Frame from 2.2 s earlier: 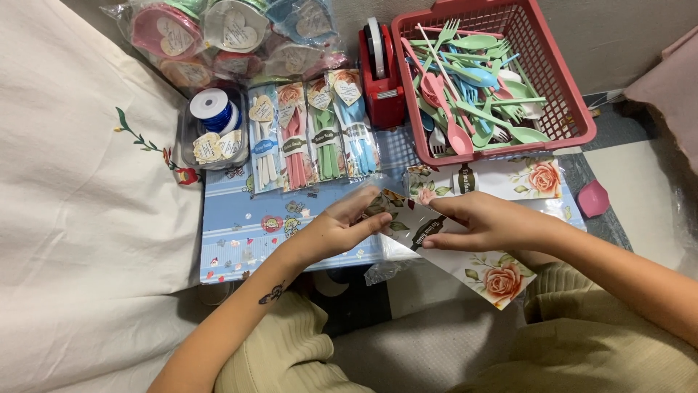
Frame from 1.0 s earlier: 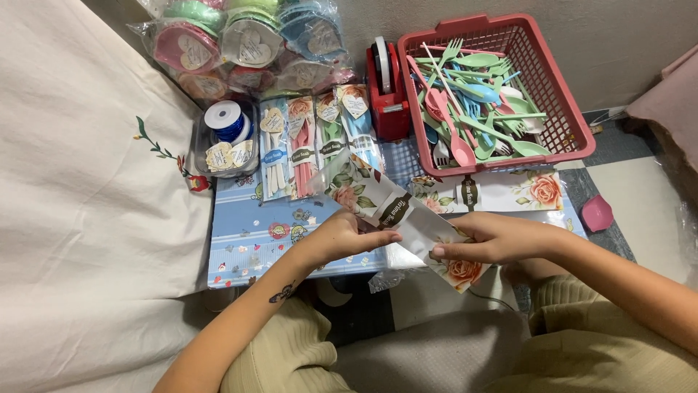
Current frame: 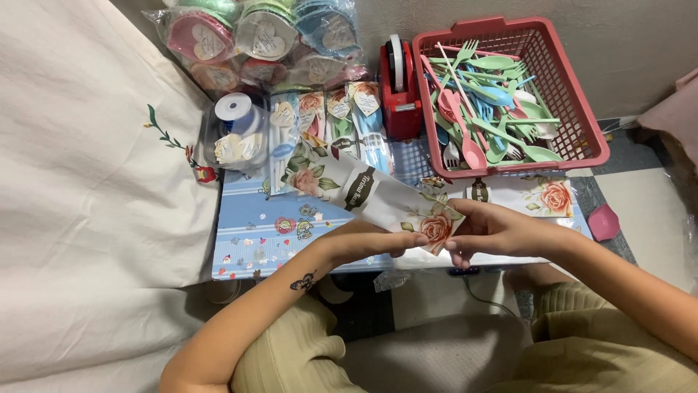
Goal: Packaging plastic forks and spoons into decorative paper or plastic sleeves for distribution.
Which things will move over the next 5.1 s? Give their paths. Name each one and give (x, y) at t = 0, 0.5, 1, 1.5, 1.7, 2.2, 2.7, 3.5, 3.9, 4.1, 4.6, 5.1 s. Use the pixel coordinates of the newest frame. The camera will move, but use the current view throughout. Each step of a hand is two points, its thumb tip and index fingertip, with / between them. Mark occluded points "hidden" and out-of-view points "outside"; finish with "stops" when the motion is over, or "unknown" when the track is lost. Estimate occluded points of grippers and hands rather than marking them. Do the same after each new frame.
floral paper card: (374, 198) (378, 190) (401, 195) (397, 185) (396, 183) (395, 181) (387, 183) (388, 186) (404, 186) (402, 195) (392, 205) (385, 224)
clear plastic sleeve: (365, 194) (378, 190) (405, 196) (403, 187) (402, 184) (404, 182) (398, 184) (399, 187) (414, 188) (413, 197) (405, 207) (397, 228)
left hand: (436, 240)/(404, 255) (407, 210)/(406, 228) (356, 168)/(381, 152) (363, 175)/(382, 180) (371, 183)/(387, 190) (376, 184)/(393, 193) (385, 184)/(397, 202) (394, 190)/(401, 210) (352, 184)/(389, 186) (343, 189)/(352, 220) (343, 202)/(370, 241) (343, 210)/(363, 236)
right hand: (449, 245)/(434, 234) (459, 223)/(453, 222) (484, 231)/(493, 227) (490, 213)/(476, 203) (489, 211)/(480, 203) (485, 205)/(482, 200) (477, 209)/(474, 196) (470, 208)/(470, 210) (489, 204)/(486, 207) (496, 214)/(486, 214) (474, 213)/(453, 186) (458, 251)/(446, 262)

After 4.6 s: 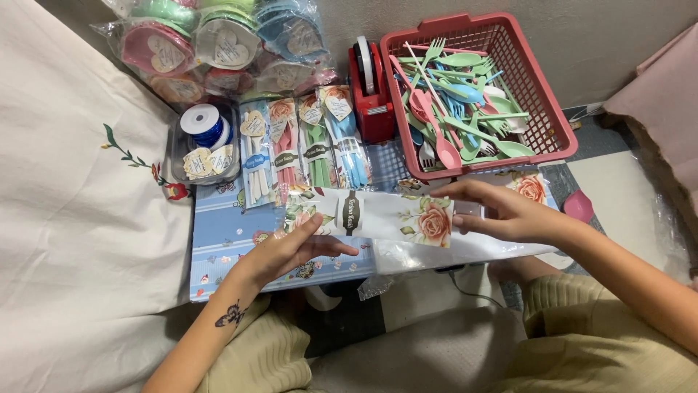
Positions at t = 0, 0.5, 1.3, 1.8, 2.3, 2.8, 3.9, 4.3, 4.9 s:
floral paper card: (370, 215) (364, 234) (356, 221) (367, 231) (369, 233) (368, 234) (355, 213) (322, 185) (337, 189)
clear plastic sleeve: (383, 216) (377, 238) (370, 223) (380, 234) (382, 236) (382, 237) (369, 215) (336, 183) (352, 187)
white plastic spoon: hidden hidden hidden (502, 105) (498, 98) (495, 97) (553, 92) (545, 155) (513, 181)
left hand: (319, 215)/(350, 253) (321, 223)/(345, 246) (319, 216)/(354, 252) (335, 219)/(356, 260) (334, 219)/(362, 259) (335, 222)/(363, 264) (321, 209)/(347, 243) (279, 192)/(305, 190) (291, 196)/(294, 212)
right hand: (453, 218)/(430, 191) (439, 258)/(428, 271) (503, 161)/(486, 165) (518, 106)/(508, 98) (510, 104)/(514, 106) (530, 107)/(512, 107) (584, 86)/(583, 83) (595, 151)/(587, 163) (559, 174)/(547, 180)

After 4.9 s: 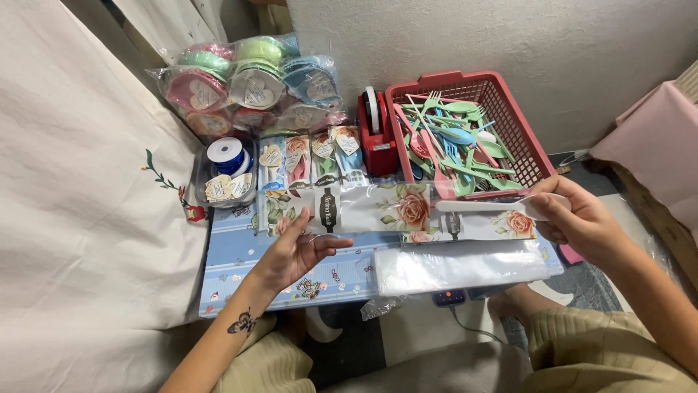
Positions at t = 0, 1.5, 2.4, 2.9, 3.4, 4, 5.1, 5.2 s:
floral paper card: (348, 209) (390, 214) (397, 221) (398, 223) (399, 230) (399, 233) stops
clear plastic sleeve: (361, 207) (403, 214) (410, 220) (411, 223) (411, 232) (411, 236) stops
white plastic spoon: (502, 206) (444, 221) (444, 224) (441, 225) (424, 238) (393, 239) (380, 230) (379, 230)
left hand: (308, 214)/(310, 226) (364, 217)/(384, 258) (371, 230)/(389, 267) (368, 234)/(394, 266) (369, 233)/(386, 276) (368, 225)/(399, 241) (362, 222)/(397, 239) (365, 221)/(398, 252)
right hand: (540, 200)/(531, 206) (491, 221)/(506, 223) (498, 221)/(498, 225) (502, 219)/(494, 211) (490, 242)/(471, 206) (462, 259)/(445, 200) (460, 233)/(446, 226) (474, 231)/(459, 225)

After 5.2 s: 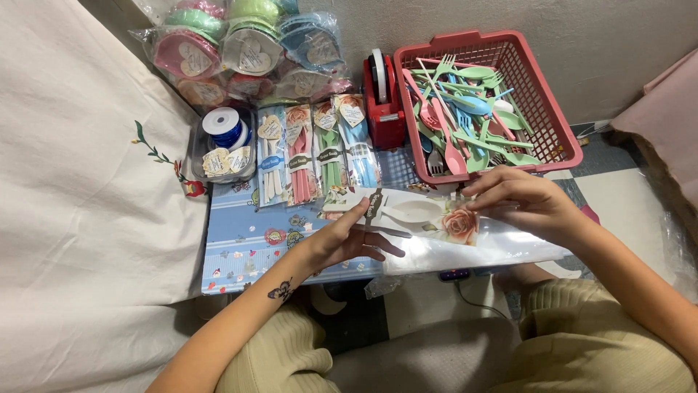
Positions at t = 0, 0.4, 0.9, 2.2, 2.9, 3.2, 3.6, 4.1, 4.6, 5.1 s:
floral paper card: (401, 215) (392, 209) (405, 232) (400, 274) (396, 272) (400, 276) (410, 285) (429, 293) (430, 290) (425, 287)
clear plastic sleeve: (414, 217) (405, 212) (418, 239) (405, 278) (401, 274) (405, 280) (414, 289) (434, 297) (435, 295) (431, 292)
white plastic spoon: (385, 210) (375, 205) (389, 221) (382, 273) (384, 269) (389, 278) (403, 288) (421, 293) (419, 289) (417, 286)
left hand: (370, 200)/(405, 233) (361, 195)/(395, 219) (379, 210)/(399, 248) (380, 252)/(388, 288) (380, 251)/(391, 281) (386, 259)/(380, 279) (403, 274)/(395, 316) (420, 276)/(405, 322) (420, 270)/(399, 316) (417, 270)/(399, 314)
right hand: (490, 214)/(474, 207) (563, 165)/(559, 153) (511, 104)/(505, 106) (521, 109)/(496, 96) (443, 149)/(425, 148) (439, 154)/(431, 155) (444, 156)/(452, 163) (444, 156)/(441, 163) (445, 153)/(442, 164) (441, 151)/(448, 163)

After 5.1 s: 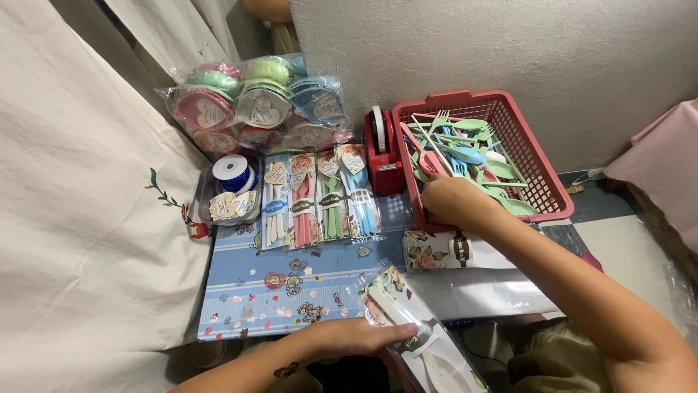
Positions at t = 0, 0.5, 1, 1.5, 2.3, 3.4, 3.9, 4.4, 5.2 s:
floral paper card: (423, 340) (409, 311) (361, 262) (324, 245) (324, 238) (382, 246) (385, 244) (384, 250) (380, 250)
clear plastic sleeve: (429, 345) (421, 320) (374, 265) (338, 246) (338, 238) (395, 246) (398, 244) (397, 250) (393, 250)
white plastic spoon: (414, 338) (393, 306) (346, 260) (311, 250) (311, 245) (368, 252) stops
white plastic fork: hidden hidden (477, 180) (486, 235) (472, 235) (448, 235) (439, 241) (430, 249) (417, 255)
left hand: (414, 321)/(397, 368) (382, 290)/(404, 314) (334, 252)/(365, 289) (298, 243)/(322, 269) (298, 239)/(326, 240) (356, 246)/(391, 252) (365, 252)/(391, 285) (347, 242)/(394, 257) (344, 241)/(393, 267)
right hand: (437, 201)/(444, 212) (448, 204)/(464, 208) (559, 189)/(538, 176) (518, 239)/(530, 236) (525, 241)/(524, 234) (502, 234)/(512, 229) (493, 241)/(506, 237) (492, 245)/(490, 243) (488, 257)/(500, 238)

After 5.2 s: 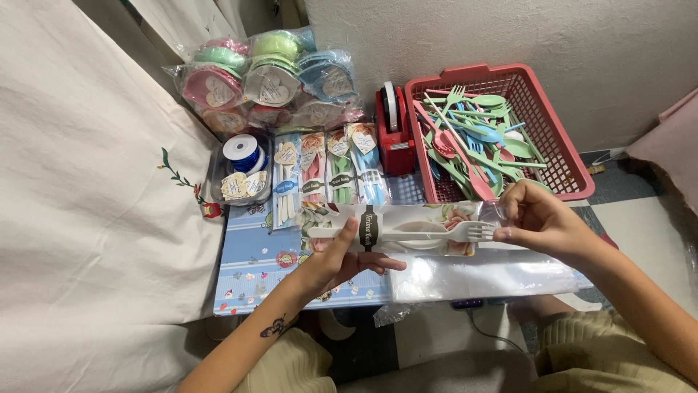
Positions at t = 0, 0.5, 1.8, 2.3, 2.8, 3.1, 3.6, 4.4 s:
floral paper card: (390, 229) (400, 238) (395, 236) (376, 240) (390, 268) (393, 267) (392, 266) (399, 265)
clear plastic sleeve: (404, 229) (413, 240) (408, 238) (389, 242) (402, 273) (405, 272) (404, 271) (410, 270)
white plastic spoon: (378, 231) (388, 236) (380, 236) (361, 242) (375, 266) (378, 266) (378, 264) (385, 262)
white plastic fork: (428, 235) (404, 242) (385, 238) (366, 244) (382, 270) (383, 269) (383, 268) (390, 267)
white plastic chopstick: (447, 126) (447, 126) (447, 126) (447, 126) (446, 119) (446, 118) (482, 71) (525, 107)
left hand: (353, 220)/(403, 246) (372, 226)/(414, 258) (368, 234)/(396, 264) (349, 237)/(380, 272) (370, 263)/(391, 297) (354, 238)/(389, 259) (371, 261)/(391, 297) (379, 262)/(402, 291)
right hand: (501, 237)/(514, 217) (474, 249)/(475, 209) (497, 232)/(485, 229) (538, 204)/(531, 198) (460, 136)/(449, 135) (462, 136)/(456, 131) (485, 106)/(484, 97) (535, 120)/(523, 129)

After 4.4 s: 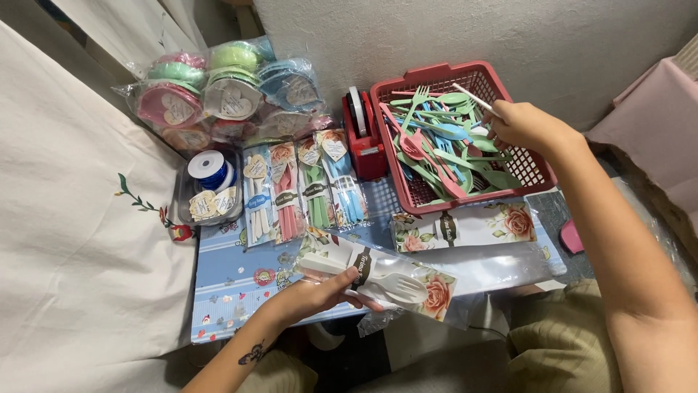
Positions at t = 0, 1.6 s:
right hand: (497, 117)/(487, 126) (471, 129)/(472, 122)

